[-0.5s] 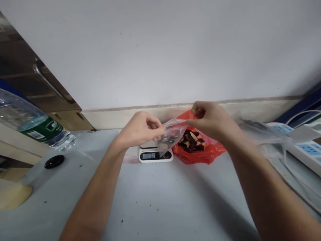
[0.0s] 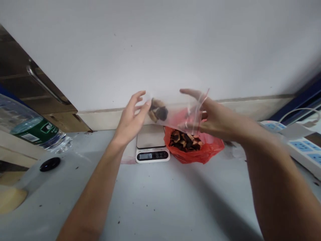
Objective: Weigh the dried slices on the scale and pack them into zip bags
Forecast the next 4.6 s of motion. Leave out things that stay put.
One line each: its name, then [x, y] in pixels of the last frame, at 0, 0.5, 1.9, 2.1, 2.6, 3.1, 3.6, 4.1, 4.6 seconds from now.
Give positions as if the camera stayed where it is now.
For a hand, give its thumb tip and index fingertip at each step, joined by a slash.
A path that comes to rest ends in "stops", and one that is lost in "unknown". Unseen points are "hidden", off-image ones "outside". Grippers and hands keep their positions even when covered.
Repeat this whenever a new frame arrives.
clear zip bag: [176, 114] [188, 109] [130, 119] [113, 123] [118, 147] [122, 148] stops
red plastic bag of dried slices: [193, 141] [193, 141] [193, 141] [193, 141] [193, 141] [193, 141] [197, 135] [193, 134] [192, 134]
left hand: [152, 103]/[150, 96] [170, 106]/[163, 105] [119, 105]/[117, 111] [108, 116]/[106, 124] [115, 142]/[115, 136] [132, 151]/[132, 132] [186, 135]/[185, 144] [193, 159]/[189, 162] [195, 137]/[189, 144]
right hand: [179, 127]/[175, 97] [212, 133]/[216, 137] [153, 113]/[162, 116] [132, 123]/[128, 125] [119, 165]/[113, 167] unknown

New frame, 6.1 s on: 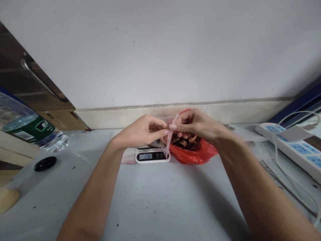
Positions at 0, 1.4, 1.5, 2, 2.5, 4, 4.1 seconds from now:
clear zip bag: [161, 134] [204, 105] [207, 103] [192, 113] [214, 116] [108, 127] [112, 144]
left hand: [171, 134]/[169, 143] [175, 107]/[174, 101] [182, 110]/[180, 104] [183, 103]/[169, 97] [188, 94]/[180, 96] [108, 121]/[103, 129] unknown
right hand: [164, 134]/[178, 136] [202, 126]/[194, 79] [208, 125]/[198, 76] [225, 134]/[224, 137] [209, 123]/[208, 125] [120, 133]/[117, 136] [117, 150]/[117, 153]

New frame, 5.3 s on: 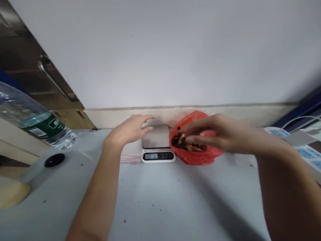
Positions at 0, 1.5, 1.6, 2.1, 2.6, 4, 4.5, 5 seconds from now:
clear zip bag: hidden [199, 129] [190, 125] [168, 137] [169, 135] [192, 116] [201, 118] [186, 116]
left hand: [151, 128]/[154, 118] [183, 113]/[174, 100] [174, 111]/[165, 96] [176, 128]/[170, 130] [173, 135]/[171, 144] [169, 108]/[162, 97] [188, 104]/[187, 101] [177, 101]/[173, 100]
right hand: [184, 139]/[180, 141] [200, 124]/[196, 114] [196, 126]/[198, 124] [175, 133]/[189, 137] [172, 134]/[185, 137] [214, 135]/[198, 122] [208, 131]/[203, 123] [197, 118]/[203, 122]

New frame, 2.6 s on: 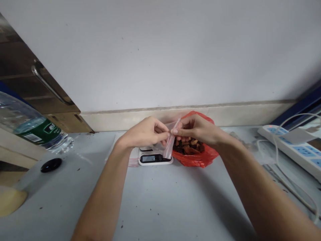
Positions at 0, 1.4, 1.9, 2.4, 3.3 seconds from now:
clear zip bag: [163, 138] [187, 118] [195, 120] [180, 119] [111, 145]
left hand: [169, 137]/[166, 147] [164, 110]/[158, 99] [182, 106]/[182, 103] [171, 103]/[168, 102] [109, 135]/[106, 134]
right hand: [167, 138]/[181, 140] [209, 136]/[194, 124] [204, 133]/[199, 124] [192, 120]/[199, 124] [122, 145]/[116, 149]

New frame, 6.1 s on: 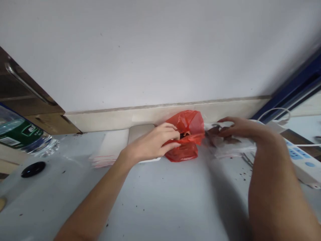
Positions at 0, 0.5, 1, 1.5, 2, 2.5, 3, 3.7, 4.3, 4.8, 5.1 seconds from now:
clear zip bag: hidden [229, 118] [204, 123] [194, 127] [158, 130] [146, 132] [142, 136] [142, 137] [144, 129] [158, 112] [159, 110]
red plastic bag of dried slices: [182, 136] [181, 135] [177, 138] [175, 138] [178, 138] stops
left hand: [178, 145]/[173, 151] [175, 131]/[164, 146] [167, 132]/[166, 132] [165, 132]/[161, 133] [156, 113]/[155, 116] [133, 116]/[131, 109] [153, 136]/[152, 141] [149, 137]/[148, 143] [143, 124]/[145, 129] [141, 104]/[137, 100] [154, 101]/[145, 104]

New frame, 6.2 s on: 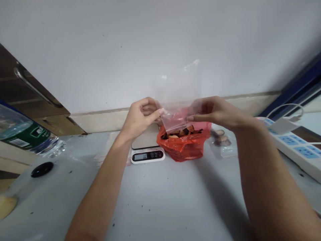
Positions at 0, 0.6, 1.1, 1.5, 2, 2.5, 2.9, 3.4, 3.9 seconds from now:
clear zip bag: [177, 97] [161, 107] [149, 117] [105, 128] [115, 148] [118, 149] stops
left hand: [169, 110]/[160, 109] [149, 95]/[143, 100] [130, 122]/[127, 122] [100, 126]/[97, 137] [110, 146]/[114, 137] [126, 143]/[130, 135] [130, 143]/[130, 132] stops
right hand: [183, 120]/[188, 118] [174, 121]/[178, 120] [161, 110]/[169, 112] [112, 134]/[112, 137] [112, 162]/[114, 163] [116, 164]/[115, 167] [120, 169]/[119, 173] [120, 178]/[119, 175] [124, 175]/[119, 176]

